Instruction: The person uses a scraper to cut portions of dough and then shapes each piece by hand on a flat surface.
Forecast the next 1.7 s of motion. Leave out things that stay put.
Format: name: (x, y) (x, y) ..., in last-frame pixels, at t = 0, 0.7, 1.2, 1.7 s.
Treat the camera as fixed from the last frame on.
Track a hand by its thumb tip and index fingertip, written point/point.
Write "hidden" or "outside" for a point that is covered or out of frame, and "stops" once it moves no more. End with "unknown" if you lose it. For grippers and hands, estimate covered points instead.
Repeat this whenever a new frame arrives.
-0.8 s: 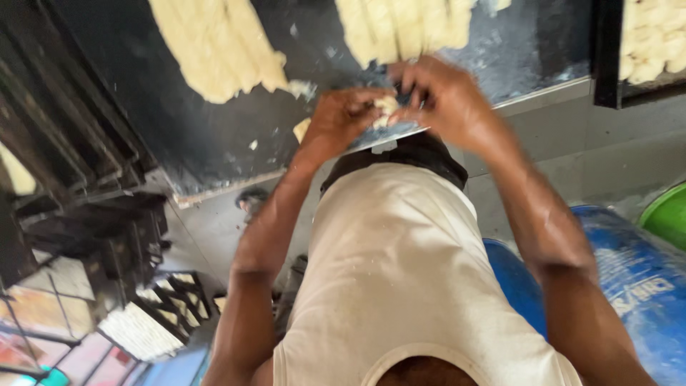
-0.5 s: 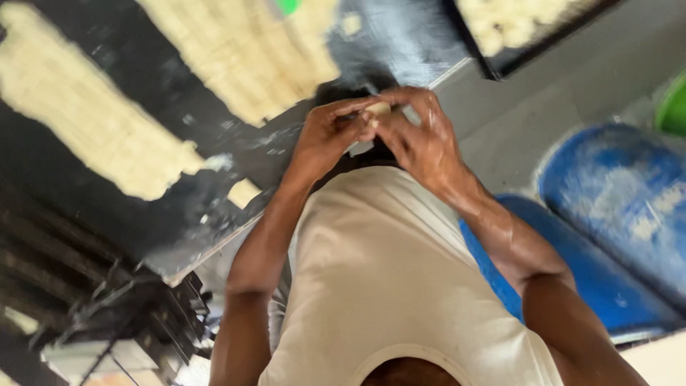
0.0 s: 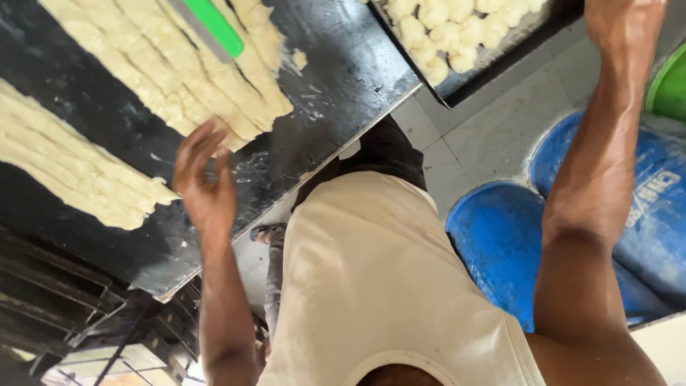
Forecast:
small dough piece: (203, 212) (177, 208) (245, 167) (232, 180)
left hand: (229, 149)/(228, 131) (172, 228)/(160, 206) (235, 183)/(224, 154) (224, 206)/(223, 185)

